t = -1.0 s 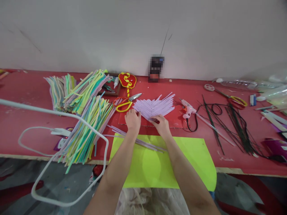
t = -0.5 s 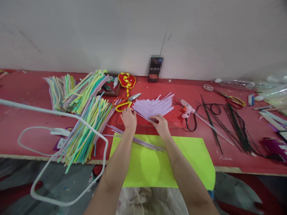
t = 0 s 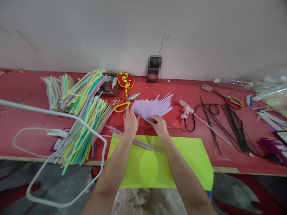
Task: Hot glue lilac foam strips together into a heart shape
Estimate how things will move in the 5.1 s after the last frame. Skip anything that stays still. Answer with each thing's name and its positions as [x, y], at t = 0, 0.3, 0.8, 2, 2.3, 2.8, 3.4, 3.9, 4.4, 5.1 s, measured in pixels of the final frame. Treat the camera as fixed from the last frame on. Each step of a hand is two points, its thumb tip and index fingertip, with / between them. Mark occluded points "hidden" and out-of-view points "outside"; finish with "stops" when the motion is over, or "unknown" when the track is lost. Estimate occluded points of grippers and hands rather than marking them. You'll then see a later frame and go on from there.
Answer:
left hand: [138, 116]/[134, 108] [138, 116]/[134, 108] [137, 116]/[132, 109] [143, 120]/[136, 112] [144, 120]/[137, 112] [145, 120]/[137, 112] [145, 121]/[139, 112] [146, 120]/[142, 112] stops

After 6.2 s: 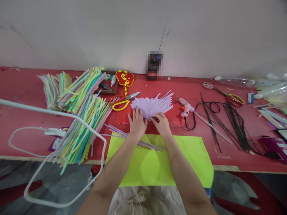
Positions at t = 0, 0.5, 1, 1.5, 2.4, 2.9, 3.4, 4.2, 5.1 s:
pink hot glue gun: [187, 106] [187, 106] [187, 106] [187, 106] [187, 106] [187, 107] [187, 106] [187, 105] [171, 115]
right hand: [152, 118]/[150, 118] [152, 117]/[151, 117] [152, 117]/[151, 118] [153, 117]/[152, 118] [186, 113]/[185, 115] [186, 111]/[188, 115] [189, 111]/[189, 114] [185, 109]/[188, 109] [170, 122]/[176, 117]

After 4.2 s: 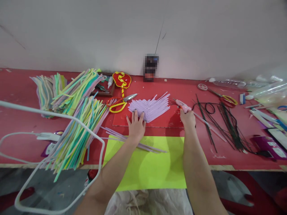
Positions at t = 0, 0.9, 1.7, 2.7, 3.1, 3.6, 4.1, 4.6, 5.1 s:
pink hot glue gun: [183, 107] [168, 117] [166, 117] [167, 117] [169, 117] [171, 117] [174, 117] [174, 117] [176, 116]
right hand: [182, 111]/[185, 111] [167, 123]/[173, 118] [165, 124]/[169, 119] [167, 124]/[170, 120] [168, 124]/[172, 120] [171, 124]/[175, 120] [173, 124]/[177, 120] [173, 124]/[177, 120] [175, 123]/[179, 120]

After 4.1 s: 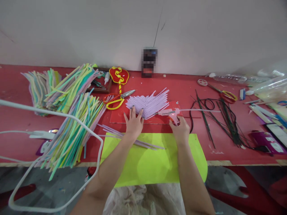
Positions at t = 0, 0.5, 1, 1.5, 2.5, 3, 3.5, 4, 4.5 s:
pink hot glue gun: [172, 113] [173, 113] [175, 113] [176, 113] [178, 112] [179, 112] [181, 112] [181, 112] [193, 113]
right hand: [171, 121]/[175, 117] [172, 120]/[176, 117] [174, 120]/[178, 116] [174, 120]/[179, 116] [176, 119]/[181, 116] [177, 119]/[181, 116] [178, 118]/[182, 116] [178, 118]/[183, 115] [188, 117]/[197, 117]

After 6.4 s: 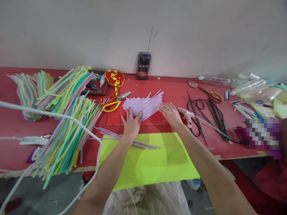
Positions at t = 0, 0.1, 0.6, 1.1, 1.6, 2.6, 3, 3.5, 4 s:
right hand: [161, 111]/[157, 109] [160, 112]/[156, 110] [158, 111]/[153, 111] [160, 109]/[157, 108] [146, 118]/[144, 116] [146, 117]/[144, 117] [148, 116]/[145, 115] [144, 125]/[141, 117] [143, 125]/[139, 117]

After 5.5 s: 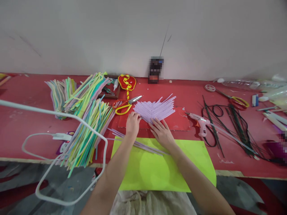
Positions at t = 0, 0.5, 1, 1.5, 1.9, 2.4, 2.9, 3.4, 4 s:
left hand: [139, 118]/[140, 117] [139, 117]/[136, 113] [139, 119]/[134, 112] [142, 121]/[134, 113] [142, 121]/[135, 113] [143, 120]/[135, 112] [143, 120]/[134, 112] [144, 120]/[135, 111] [149, 122]/[153, 116]
right hand: [152, 130]/[148, 123] [152, 130]/[148, 123] [152, 130]/[148, 123] [152, 130]/[148, 123] [152, 130]/[148, 123] [152, 130]/[148, 123] [152, 130]/[148, 123] [153, 130]/[149, 123] [161, 132]/[158, 123]

